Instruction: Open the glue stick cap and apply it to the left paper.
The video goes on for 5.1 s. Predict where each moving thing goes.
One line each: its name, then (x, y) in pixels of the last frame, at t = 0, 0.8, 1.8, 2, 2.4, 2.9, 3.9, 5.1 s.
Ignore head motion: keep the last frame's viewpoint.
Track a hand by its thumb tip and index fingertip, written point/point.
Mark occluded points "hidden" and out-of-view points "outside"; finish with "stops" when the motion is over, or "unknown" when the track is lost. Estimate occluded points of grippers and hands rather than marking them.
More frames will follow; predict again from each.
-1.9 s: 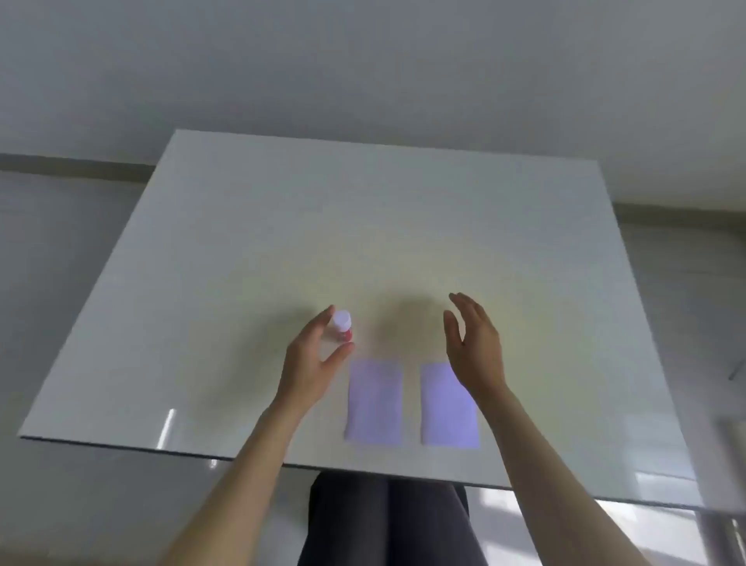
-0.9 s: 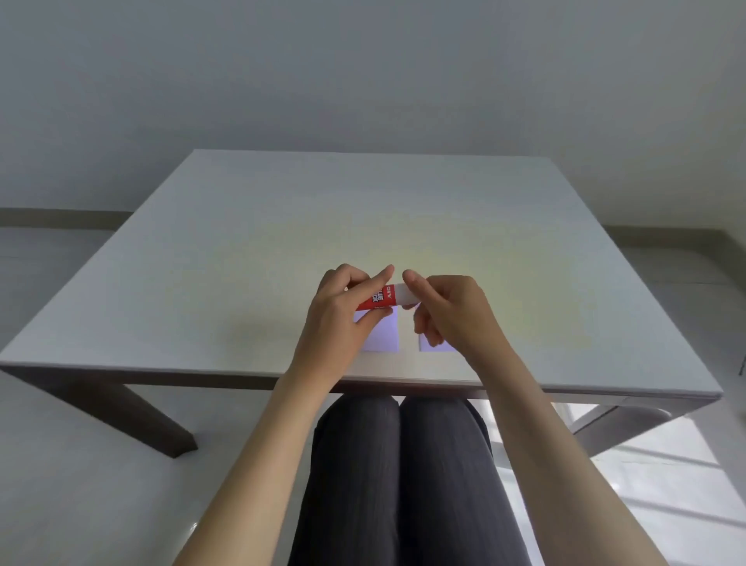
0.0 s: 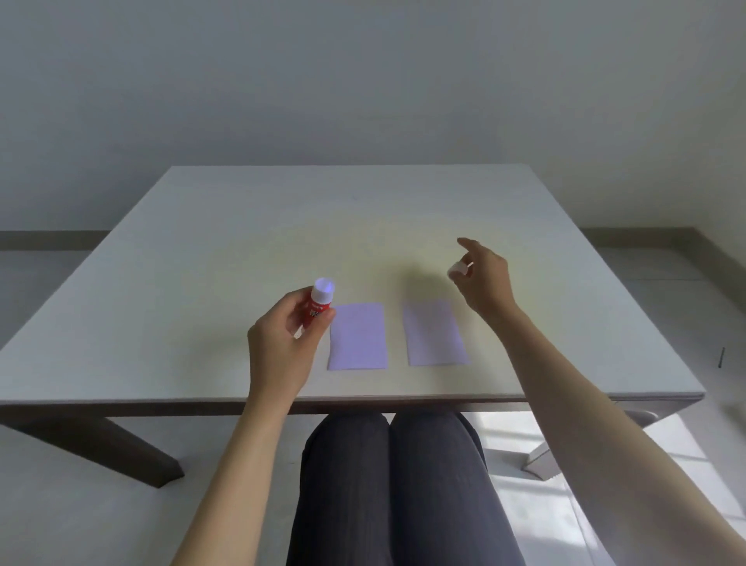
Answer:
red and white glue stick: (318, 303) (378, 293) (381, 300) (387, 310) (403, 287) (380, 302) (389, 331) (430, 296)
left hand: (327, 307)/(326, 296) (383, 280)/(377, 276) (379, 295)/(380, 281) (385, 307)/(390, 289) (364, 320)/(346, 262) (336, 355)/(337, 295) (337, 356)/(342, 302) (335, 355)/(340, 305)
right hand: (461, 268)/(460, 240) (405, 289)/(389, 321) (401, 304)/(408, 343) (398, 324)/(417, 350) (420, 288)/(403, 295) (384, 303)/(379, 294) (392, 333)/(382, 324) (437, 297)/(426, 283)

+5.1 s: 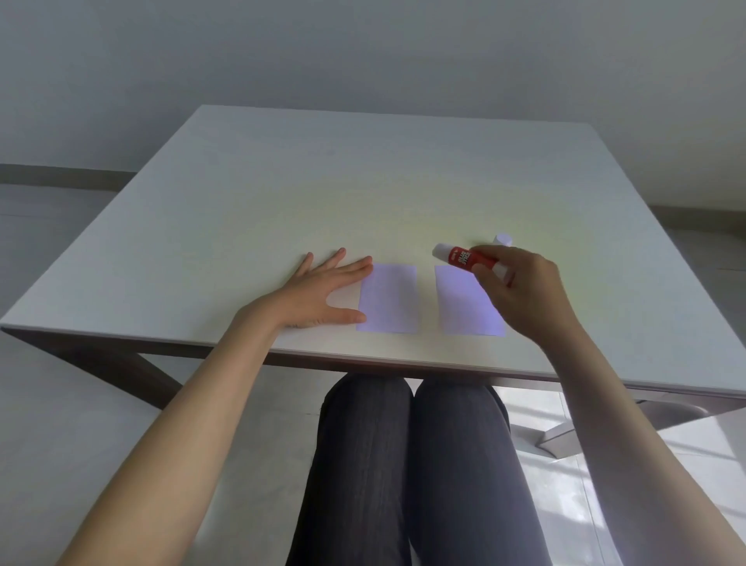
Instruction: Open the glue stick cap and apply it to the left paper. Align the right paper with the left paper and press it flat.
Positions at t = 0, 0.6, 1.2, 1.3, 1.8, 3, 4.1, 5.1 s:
red and white glue stick: (471, 261) (409, 307) (481, 240) (471, 251) (378, 244) (338, 216) stops
lavender paper with one printed side: (388, 299) (388, 299) (388, 299) (388, 299) (388, 299) (399, 286) (468, 286) (467, 298)
left hand: (363, 316)/(371, 264) (365, 317)/(372, 263) (360, 300)/(373, 259) (359, 274)/(373, 248) (380, 237)/(375, 226) (319, 240)/(326, 240) (440, 294)/(420, 274) (437, 306)/(420, 288)
right hand: (479, 263)/(468, 247) (413, 307)/(402, 292) (492, 253)/(468, 243) (476, 265)/(450, 254) (412, 324)/(398, 311) (413, 321)/(413, 327) (495, 298)/(506, 316) (494, 316)/(507, 327)

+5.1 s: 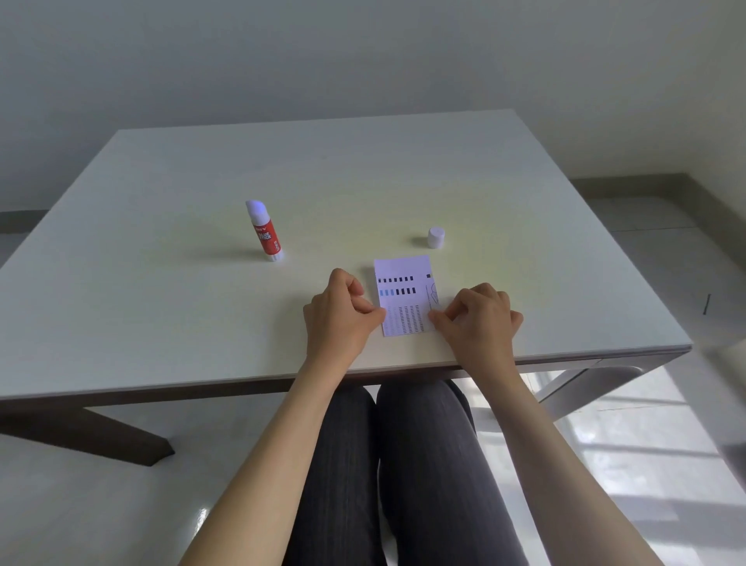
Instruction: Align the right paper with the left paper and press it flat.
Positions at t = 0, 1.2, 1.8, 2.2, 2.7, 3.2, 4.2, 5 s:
lavender paper with one printed side: (407, 296) (332, 301) stops
left hand: (378, 309)/(357, 294) (345, 329)/(340, 264) (344, 328)/(336, 262) (344, 325)/(335, 263) (343, 325)/(334, 262) (342, 324)/(334, 263) (343, 326)/(334, 263) (242, 232)/(243, 241)
right hand: (435, 310)/(448, 319) (351, 337)/(341, 290) (364, 290)/(358, 253) (342, 321)/(338, 279) (362, 303)/(356, 264) (322, 338)/(319, 293) (343, 348)/(340, 296) (355, 306)/(356, 256)

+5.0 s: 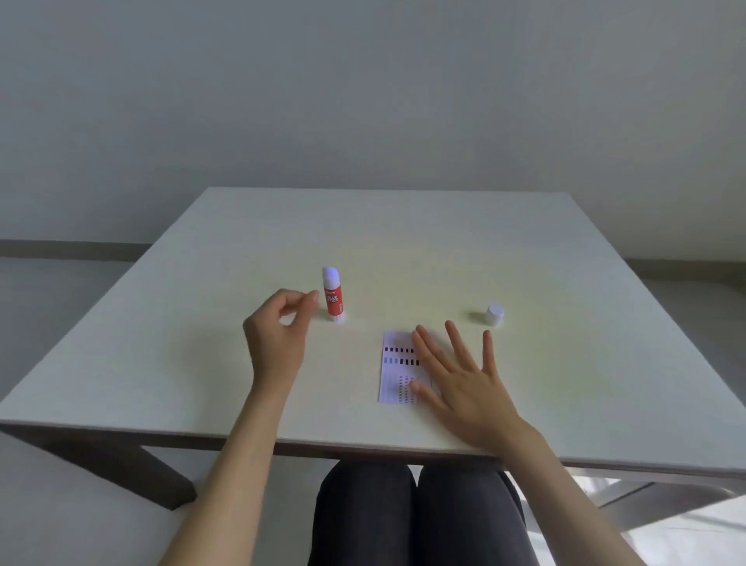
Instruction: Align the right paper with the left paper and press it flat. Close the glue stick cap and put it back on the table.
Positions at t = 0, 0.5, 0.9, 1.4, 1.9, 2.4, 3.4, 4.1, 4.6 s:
red and white glue stick: (333, 295) (351, 287) (379, 287) (386, 291) (385, 297) (362, 300) (391, 329) (381, 345) (351, 278)
small white glue stick cap: (494, 315) (494, 315) (494, 315) (494, 315) (494, 315) (474, 315) (421, 316) (411, 336) (350, 256)
left hand: (317, 295)/(317, 303) (359, 283)/(361, 287) (384, 282)/(392, 279) (390, 284)/(396, 286) (392, 288)/(394, 290) (378, 308)/(364, 300) (412, 334)/(400, 315) (403, 343)/(394, 328) (359, 276)/(349, 279)
right hand: (414, 378)/(418, 327) (425, 343)/(425, 323) (396, 306)/(376, 324) (409, 310)/(377, 322) (406, 314)/(377, 335) (481, 314)/(486, 276) (417, 320)/(418, 308) (407, 320)/(422, 345) (456, 329)/(443, 367)

